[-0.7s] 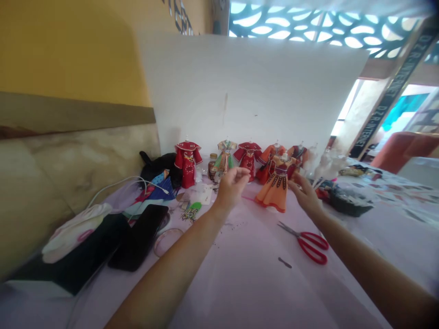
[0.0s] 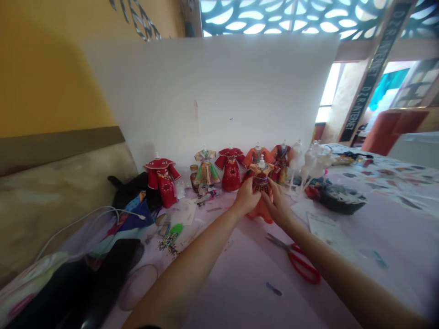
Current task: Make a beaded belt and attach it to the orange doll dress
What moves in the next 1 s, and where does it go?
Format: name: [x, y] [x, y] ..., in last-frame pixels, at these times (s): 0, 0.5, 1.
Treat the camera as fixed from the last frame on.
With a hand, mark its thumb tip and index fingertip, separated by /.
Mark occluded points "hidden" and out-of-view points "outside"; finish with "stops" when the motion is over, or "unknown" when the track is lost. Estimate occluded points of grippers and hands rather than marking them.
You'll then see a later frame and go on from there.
left hand: [259, 193]/[262, 179] [257, 192]/[259, 179] [220, 213]/[221, 202]
right hand: [262, 192]/[265, 177] [263, 190]/[266, 177] [276, 159]/[280, 147]

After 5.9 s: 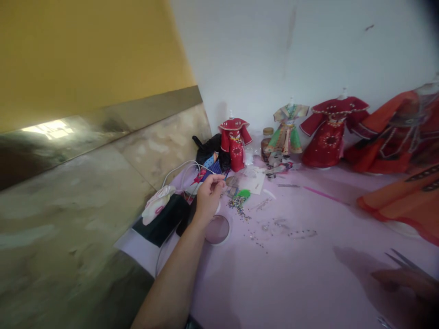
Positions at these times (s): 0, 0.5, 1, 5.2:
left hand: [223, 182]/[224, 178] [231, 185]/[231, 182] [240, 188]/[238, 186] [239, 188]/[235, 188]

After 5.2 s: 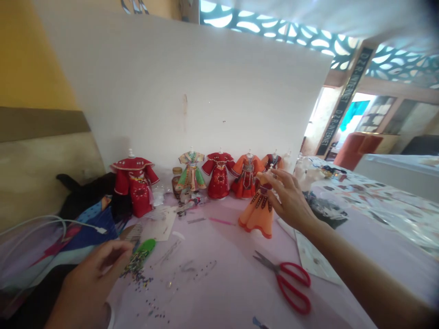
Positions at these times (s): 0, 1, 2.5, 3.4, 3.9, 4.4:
right hand: [270, 191]/[262, 175] [259, 183]/[256, 173] [276, 188]/[277, 170] [267, 186]/[274, 163] [275, 198]/[277, 184] [276, 211]/[277, 196]

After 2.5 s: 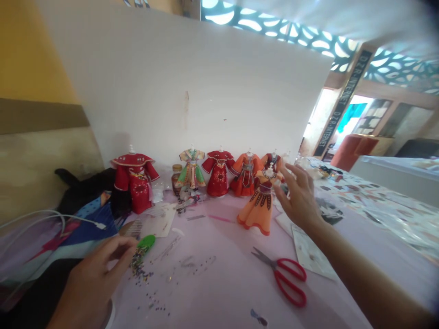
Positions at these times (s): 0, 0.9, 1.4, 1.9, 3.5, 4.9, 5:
left hand: [138, 247]/[135, 249] [136, 250]/[135, 249] [138, 249]/[137, 248] [140, 250]/[138, 248] [201, 234]/[199, 238] [157, 266]/[156, 269] [159, 266]/[157, 270]
right hand: [276, 186]/[277, 169] [267, 184]/[274, 161] [274, 196]/[276, 182] [274, 209]/[275, 194] [283, 211]/[281, 202] [277, 221]/[275, 213] unknown

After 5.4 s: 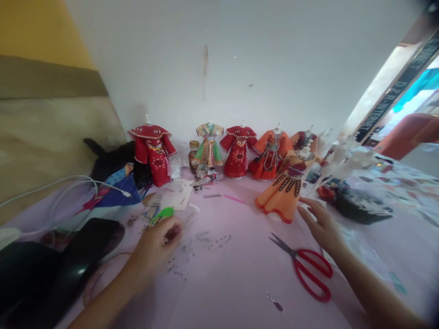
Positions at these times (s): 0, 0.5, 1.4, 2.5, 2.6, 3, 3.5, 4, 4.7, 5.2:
left hand: [180, 234]/[180, 238] [188, 231]/[187, 236] [187, 228]/[189, 231] [186, 228]/[186, 233] [186, 227]/[187, 232] [186, 226]/[187, 232] [186, 226]/[187, 231] [188, 228]/[190, 230] [185, 230]/[188, 229] [184, 228]/[186, 224]

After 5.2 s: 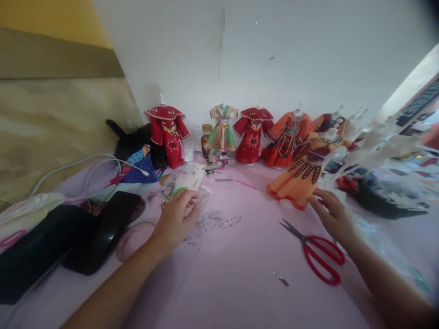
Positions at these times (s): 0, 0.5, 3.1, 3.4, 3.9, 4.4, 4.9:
left hand: [196, 205]/[199, 201] [196, 208]/[197, 210] [210, 268]/[211, 271] [208, 272]/[205, 279] [194, 235]/[199, 238] [198, 228]/[202, 230] [200, 224]/[202, 228]
right hand: [310, 199]/[307, 193] [313, 197]/[313, 186] [231, 183]/[228, 183] [236, 187]/[235, 188] [239, 224]/[228, 217] [225, 252]/[217, 241] [222, 250]/[216, 242]

